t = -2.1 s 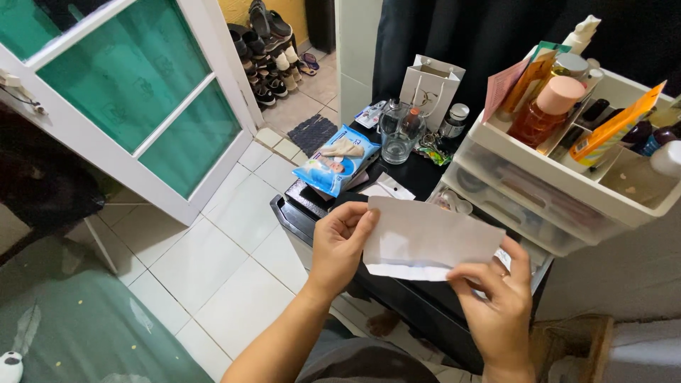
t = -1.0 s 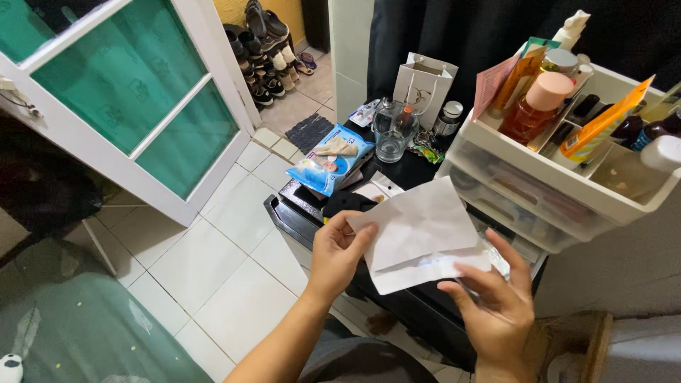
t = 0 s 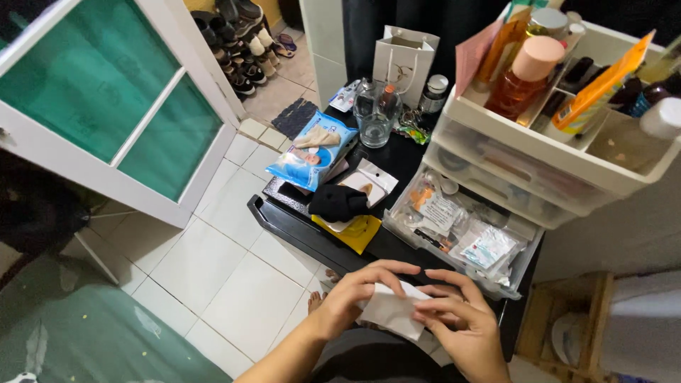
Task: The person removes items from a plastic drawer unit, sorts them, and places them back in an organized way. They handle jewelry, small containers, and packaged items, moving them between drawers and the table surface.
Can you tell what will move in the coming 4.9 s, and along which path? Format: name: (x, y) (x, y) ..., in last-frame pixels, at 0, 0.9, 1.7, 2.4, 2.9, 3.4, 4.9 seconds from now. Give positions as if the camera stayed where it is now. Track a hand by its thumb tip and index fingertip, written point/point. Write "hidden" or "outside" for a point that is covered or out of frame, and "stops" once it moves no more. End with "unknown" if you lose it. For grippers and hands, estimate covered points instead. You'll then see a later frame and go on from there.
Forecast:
clear zip bag with teal-printed pill packs: (487, 248) (487, 248) (510, 247) (566, 281) (514, 287) hidden hidden
clear zip bag with orange medicine: (434, 210) (434, 210) (441, 214) (439, 208) (483, 224) (531, 285) (627, 343)
silver foil blister packs: hidden hidden hidden (524, 226) (524, 226) (524, 226) (495, 256)
left hand: (373, 283)/(401, 296) (380, 238)/(382, 251) (422, 222)/(438, 196) (425, 212)/(438, 200) (466, 216)/(470, 225) (465, 278)/(519, 287) (493, 265)/(490, 241)
right hand: (418, 313)/(417, 307) (480, 279)/(475, 268) (529, 260)/(545, 245) (576, 305)/(593, 273) (532, 299)/(547, 266) (541, 303)/(553, 271) (637, 361)/(666, 340)

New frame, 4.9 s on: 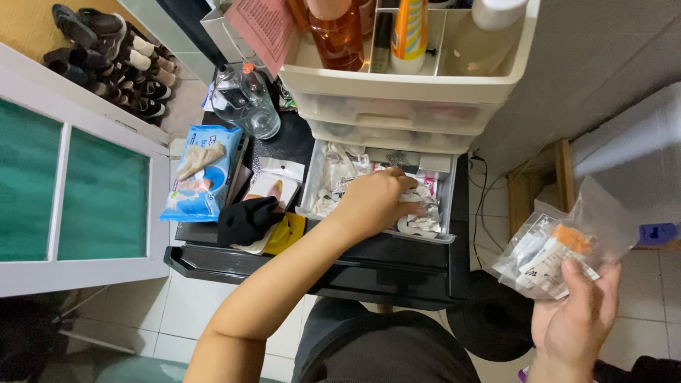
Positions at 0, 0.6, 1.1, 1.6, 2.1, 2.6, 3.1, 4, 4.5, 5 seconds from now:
clear zip bag with orange medicine: (559, 247) (542, 245) (490, 247) (495, 273) (507, 269) (510, 268) (508, 268) (509, 267) (453, 278) (323, 257)
silver foil blister packs: (419, 204) (402, 176) (496, 270) (507, 286) (518, 282) (521, 282) (520, 282) (521, 281) (457, 296) (334, 270)
pink SIM card packet: hidden (413, 198) (413, 198) (413, 198) (413, 198) (420, 195) (420, 196) (418, 175) (306, 195) (177, 240)
left hand: (420, 215)/(412, 188) (403, 184)/(399, 172) (482, 290)/(482, 253) (422, 224)/(433, 215) (406, 199)/(432, 180) (419, 204)/(415, 179) (401, 192)/(414, 180) (411, 171)/(403, 161) (299, 192)/(278, 195) (167, 238)/(155, 243)
right hand: (568, 265)/(594, 227) (546, 260)/(574, 230) (496, 282)/(506, 242) (492, 281)/(511, 266) (506, 277)/(524, 259) (508, 276)/(525, 262) (506, 277)/(523, 257) (508, 279)/(539, 261) (455, 297)/(468, 252) (331, 274)/(337, 229)

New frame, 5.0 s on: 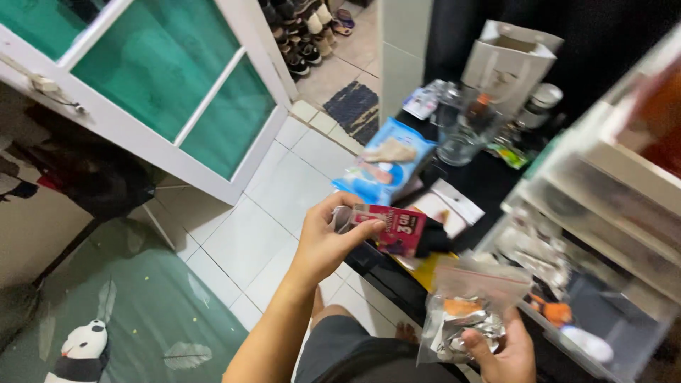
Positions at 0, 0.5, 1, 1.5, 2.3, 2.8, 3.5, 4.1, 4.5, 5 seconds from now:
clear zip bag with orange medicine: (469, 313) (303, 250) (314, 275) (406, 312) (413, 322) (488, 375) outside outside outside outside
silver foil blister packs: (470, 331) (304, 264) (312, 289) (414, 332) (424, 340) outside outside outside outside outside
pink SIM card packet: (389, 229) (269, 160) (312, 177) (363, 239) (458, 184) (490, 207) (504, 201) stops
clear packet with beaded hair clip: (532, 245) (532, 245) (532, 245) (532, 245) (532, 245) (532, 245) (551, 261) (584, 255) (602, 255) (613, 272)
black socks: (434, 239) (434, 239) (434, 239) (424, 238) (422, 265) stops
white foot-sock package: (445, 211) (445, 211) (445, 211) (441, 212) (443, 235) stops
yellow packet: (428, 270) (428, 270) (428, 270) (440, 264) (430, 280) (424, 290) stops
left hand: (381, 221)/(363, 217) (263, 154)/(262, 151) (323, 168)/(341, 153) (380, 238)/(385, 232) (462, 175)/(464, 160) (494, 208)/(485, 174) (512, 260)/(547, 232) (563, 248)/(568, 242) (557, 248)/(579, 236) (565, 260)/(596, 249)
right hand: (468, 333)/(484, 290) (296, 261)/(329, 235) (295, 282)/(335, 255) (415, 315)/(421, 288) (427, 322)/(419, 299) outside/(488, 350) outside/(535, 382) outside/(555, 379) outside/(552, 369) outside/(555, 373)

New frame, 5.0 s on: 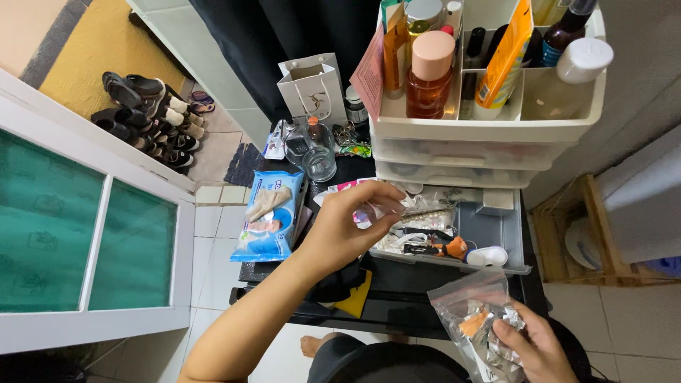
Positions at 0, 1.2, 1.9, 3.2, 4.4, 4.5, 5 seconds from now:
clear zip bag with orange medicine: (479, 322) (514, 313) (486, 308) (298, 234) (278, 140) (277, 142) (271, 141)
silver foil blister packs: (499, 332) (525, 329) (493, 325) hidden hidden hidden hidden
clear packet with beaded hair clip: (417, 211) (369, 245) (408, 290) (397, 286) stops
left hand: (393, 219)/(401, 200) (361, 247)/(359, 227) (433, 306)/(423, 284) (282, 249)/(268, 219) (279, 137)/(268, 151) (278, 140)/(272, 140) (247, 125)/(250, 127)
right hand: (496, 321)/(478, 294) (533, 319)/(529, 287) (524, 299)/(494, 281) (388, 314)/(403, 241) (448, 289)/(466, 271) (453, 290)/(467, 272) (465, 298)/(476, 280)

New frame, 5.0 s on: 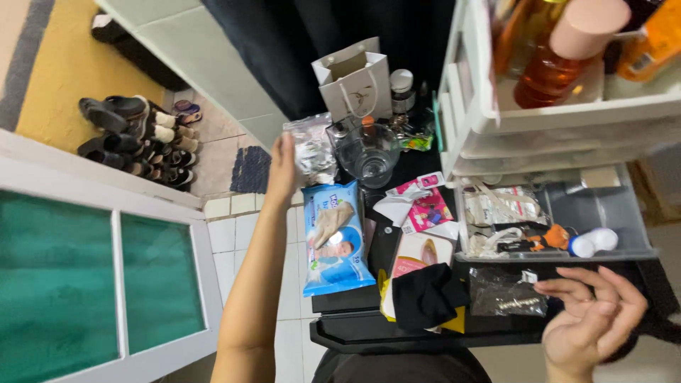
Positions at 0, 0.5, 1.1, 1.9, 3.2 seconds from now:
orange figure keychain: (554, 238) (554, 238) (558, 234) (603, 227) (630, 270)
white and blue contact lens case: (594, 243) (594, 243) hidden hidden (577, 232)
left hand: (288, 139)/(282, 138) (244, 190)/(232, 160) (498, 281)/(488, 263) (642, 268)/(599, 220) (628, 294)/(645, 287)
right hand: (611, 300)/(609, 275) (651, 269)/(661, 260) (571, 245)/(555, 221) (617, 239)/(621, 234) (596, 237)/(596, 231)

